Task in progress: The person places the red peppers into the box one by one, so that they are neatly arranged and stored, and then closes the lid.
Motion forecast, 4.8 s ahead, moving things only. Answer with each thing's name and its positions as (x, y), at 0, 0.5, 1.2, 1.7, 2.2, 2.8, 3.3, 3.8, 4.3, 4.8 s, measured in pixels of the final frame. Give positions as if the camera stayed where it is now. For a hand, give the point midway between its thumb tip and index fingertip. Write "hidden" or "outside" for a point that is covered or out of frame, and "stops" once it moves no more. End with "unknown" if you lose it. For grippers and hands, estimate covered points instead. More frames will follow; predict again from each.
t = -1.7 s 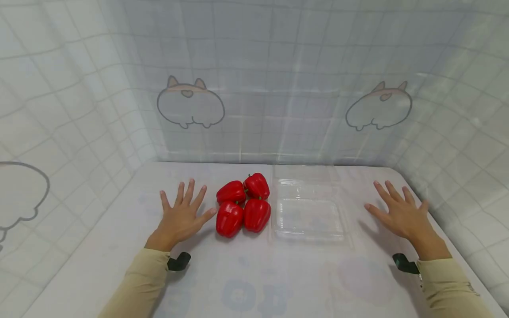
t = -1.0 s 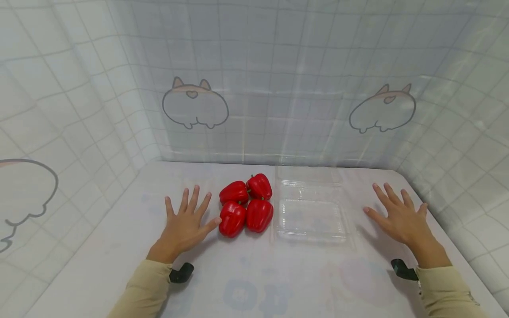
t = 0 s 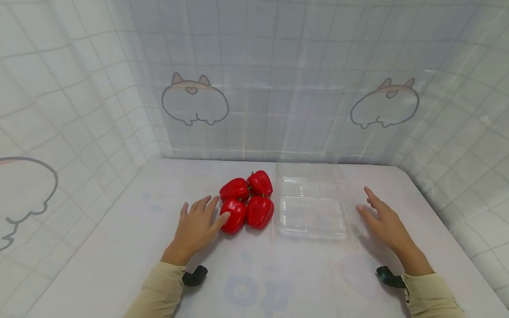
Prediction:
red bell pepper: (234, 216) (234, 216) (234, 216) (234, 216) (234, 216) (231, 214) (229, 212) (229, 201) (244, 190) (257, 188)
left hand: (214, 209) (216, 212) (221, 212) (224, 214) (222, 213) (219, 211) (217, 207) (215, 192) (230, 180) (244, 178)
right hand: (358, 197) (353, 198) (344, 206) stops

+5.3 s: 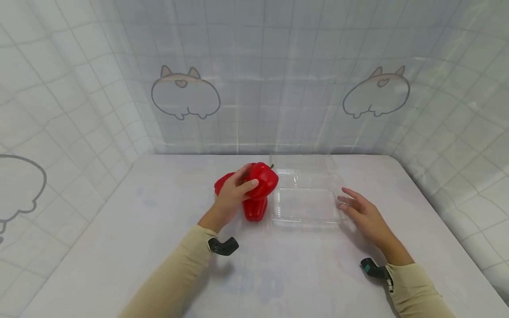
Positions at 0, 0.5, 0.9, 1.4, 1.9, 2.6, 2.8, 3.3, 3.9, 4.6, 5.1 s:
red bell pepper: (262, 180) (269, 177) (281, 180) (286, 182) (291, 179) (303, 181) (305, 181) (309, 183) (316, 188) stops
left hand: (249, 174) (258, 173) (272, 176) (277, 178) (283, 176) (296, 179) (299, 178) (303, 181) (310, 187) stops

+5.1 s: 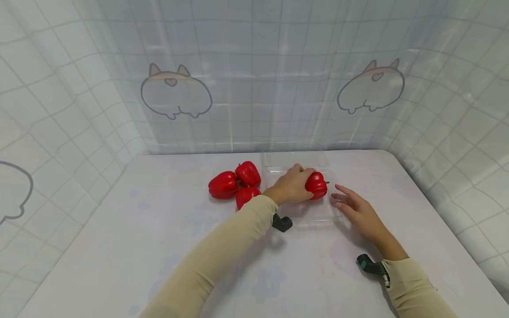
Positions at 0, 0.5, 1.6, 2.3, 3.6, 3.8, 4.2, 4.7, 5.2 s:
left hand: (308, 184) (310, 185) (311, 185) (309, 186) (245, 181) (234, 180) (228, 185) (235, 193) (243, 199)

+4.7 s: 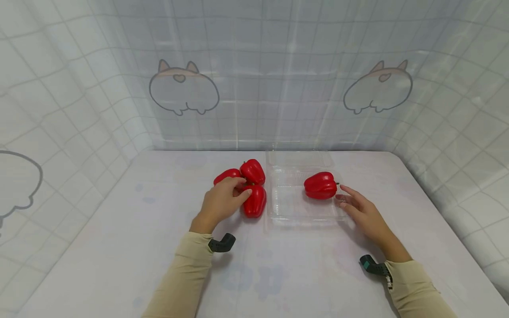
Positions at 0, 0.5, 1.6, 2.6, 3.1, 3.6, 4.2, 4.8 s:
red bell pepper: (254, 201) (255, 199) (250, 190) (250, 180) (254, 179) (254, 180) (253, 181) (261, 182)
left hand: (240, 189) (248, 195) (241, 185) (242, 177) (243, 172) (243, 171) (239, 169) (251, 174)

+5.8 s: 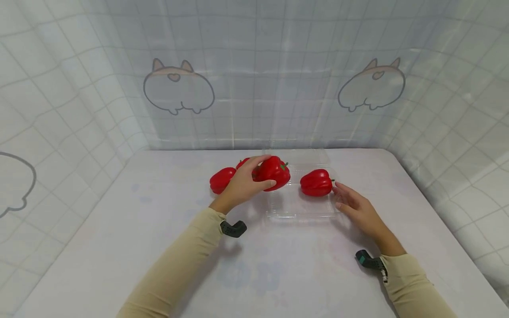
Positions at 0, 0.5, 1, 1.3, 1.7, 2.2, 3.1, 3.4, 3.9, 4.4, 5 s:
red bell pepper: (274, 173) (279, 174) (283, 176) (284, 175) (284, 175) (286, 180) (288, 183) (287, 184) stops
left hand: (267, 170) (273, 172) (277, 172) (277, 172) (279, 174) (281, 180) (282, 183) (282, 183) (271, 180) (246, 175) (214, 169)

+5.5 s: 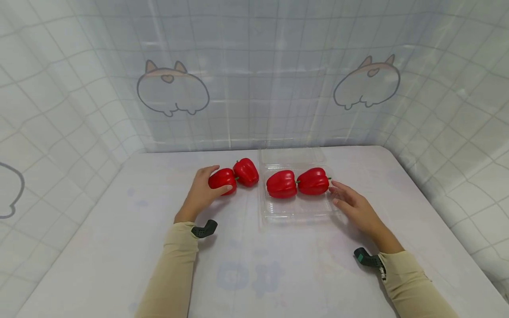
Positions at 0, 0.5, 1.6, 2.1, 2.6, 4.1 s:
red bell pepper: (223, 182) (222, 182) (230, 180) (244, 180) (258, 180) (299, 187)
left hand: (217, 177) (215, 178) (219, 171) (234, 170) (248, 171) (293, 181)

